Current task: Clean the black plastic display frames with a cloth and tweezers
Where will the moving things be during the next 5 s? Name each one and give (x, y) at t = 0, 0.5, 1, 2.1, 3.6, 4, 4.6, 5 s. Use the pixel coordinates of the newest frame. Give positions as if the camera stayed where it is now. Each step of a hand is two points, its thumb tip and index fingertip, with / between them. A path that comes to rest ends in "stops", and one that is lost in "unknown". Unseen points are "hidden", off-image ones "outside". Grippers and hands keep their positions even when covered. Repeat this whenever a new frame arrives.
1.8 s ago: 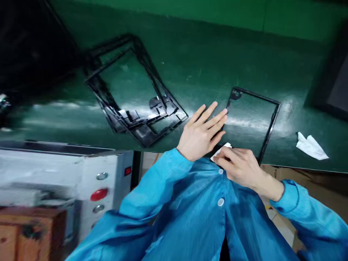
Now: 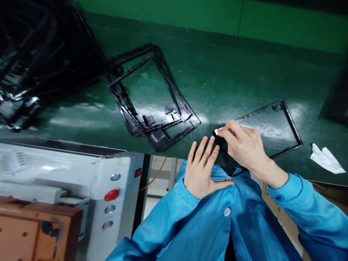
small white cloth: (219, 131) (217, 134) (227, 139) (251, 164) (225, 147) (225, 148) (226, 149) (225, 145)
left hand: (236, 183)/(220, 145) (238, 175)/(220, 146) (237, 177)/(219, 145) (236, 177)/(221, 145) (226, 160)/(228, 131) (226, 160)/(230, 128) stops
right hand: (228, 130)/(221, 135) (225, 131)/(220, 136) (233, 144)/(224, 149) (254, 175)/(246, 176) (237, 145)/(228, 150) (234, 147)/(227, 153) (231, 147)/(227, 153) (234, 141)/(229, 147)

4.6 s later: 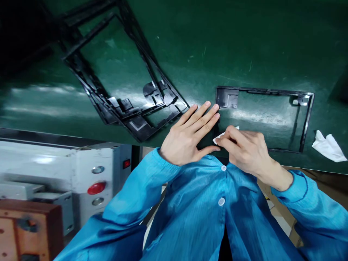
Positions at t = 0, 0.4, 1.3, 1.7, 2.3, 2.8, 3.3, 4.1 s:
small white cloth: (220, 138) (218, 133) (221, 135) (219, 136) (228, 145) (237, 155) (235, 146) (216, 148)
metal tweezers with pink label: hidden hidden hidden hidden hidden (253, 163) (259, 142) (230, 146)
left hand: (220, 149)/(224, 114) (221, 151)/(225, 113) (220, 151)/(226, 114) (220, 150)/(225, 114) (214, 139)/(224, 115) (219, 149)/(225, 115) (219, 150)/(226, 114) (219, 147)/(225, 115)
right hand: (226, 135)/(222, 142) (229, 128)/(224, 135) (231, 135)/(221, 139) (231, 133)/(225, 139) (219, 141)/(210, 150) (251, 164)/(246, 162) (237, 138)/(231, 139) (226, 136)/(214, 141)

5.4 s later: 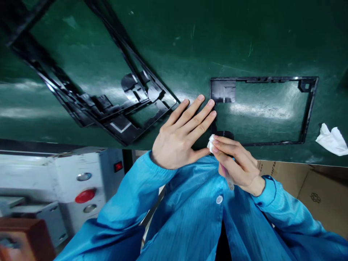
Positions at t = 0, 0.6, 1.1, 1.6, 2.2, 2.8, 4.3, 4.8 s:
small white cloth: (212, 144) (212, 146) (210, 142) (215, 147) (210, 145) (209, 141) (218, 145) (223, 142)
metal tweezers with pink label: (226, 173) (226, 176) (223, 172) (234, 178) (225, 175) (221, 173) (246, 156) (247, 160)
right hand: (215, 154)/(206, 156) (215, 155)/(206, 160) (216, 152)/(206, 155) (221, 156)/(217, 162) (214, 152)/(212, 161) (214, 151)/(211, 160) (228, 148)/(221, 155) (236, 150)/(231, 161)

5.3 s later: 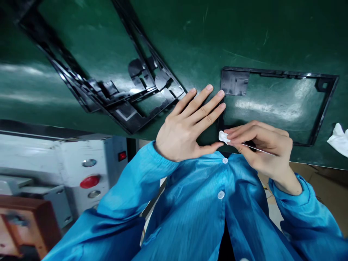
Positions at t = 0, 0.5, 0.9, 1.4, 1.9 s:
metal tweezers with pink label: (252, 148) (252, 140) stops
right hand: (230, 143)/(232, 146) (228, 137)/(231, 143) (228, 135)/(232, 140) (231, 133)/(232, 140) (225, 139)/(228, 144)

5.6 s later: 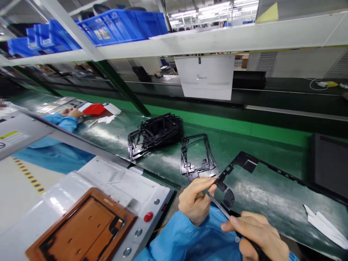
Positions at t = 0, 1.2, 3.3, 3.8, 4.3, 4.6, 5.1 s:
black plastic display frame: (275, 214) (270, 213) (273, 218) (271, 217) (273, 223) (269, 229) (272, 232)
left hand: (215, 184)/(214, 183) (211, 182)/(215, 181) (226, 188)/(227, 185) (225, 186)/(228, 183) (223, 190)/(226, 186) (221, 191)/(223, 187) (219, 192)/(221, 189)
right hand: (239, 259)/(230, 223) (227, 233)/(214, 234) unknown

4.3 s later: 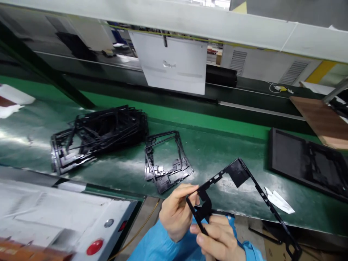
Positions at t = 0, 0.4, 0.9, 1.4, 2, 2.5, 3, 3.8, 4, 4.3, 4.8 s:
black plastic display frame: (242, 214) (239, 219) (241, 222) (243, 221) (245, 220) (231, 220) (256, 222) (252, 257) (253, 259) (252, 256) (258, 250)
metal tweezers with pink label: hidden hidden hidden hidden (272, 236) (276, 247) (269, 248) (275, 256) (277, 260) (275, 253) (269, 237)
left hand: (195, 192)/(198, 187) (193, 193)/(195, 189) (191, 195)/(193, 191) (199, 175)/(210, 175) (226, 202)/(221, 194) (203, 199)/(205, 193) (207, 203)/(224, 207) (204, 237)/outside (206, 235)/outside (207, 232)/(225, 255) (214, 230)/(230, 242)
right hand: (208, 252)/(197, 242) (193, 251)/(188, 247) (202, 254)/(193, 250) unknown

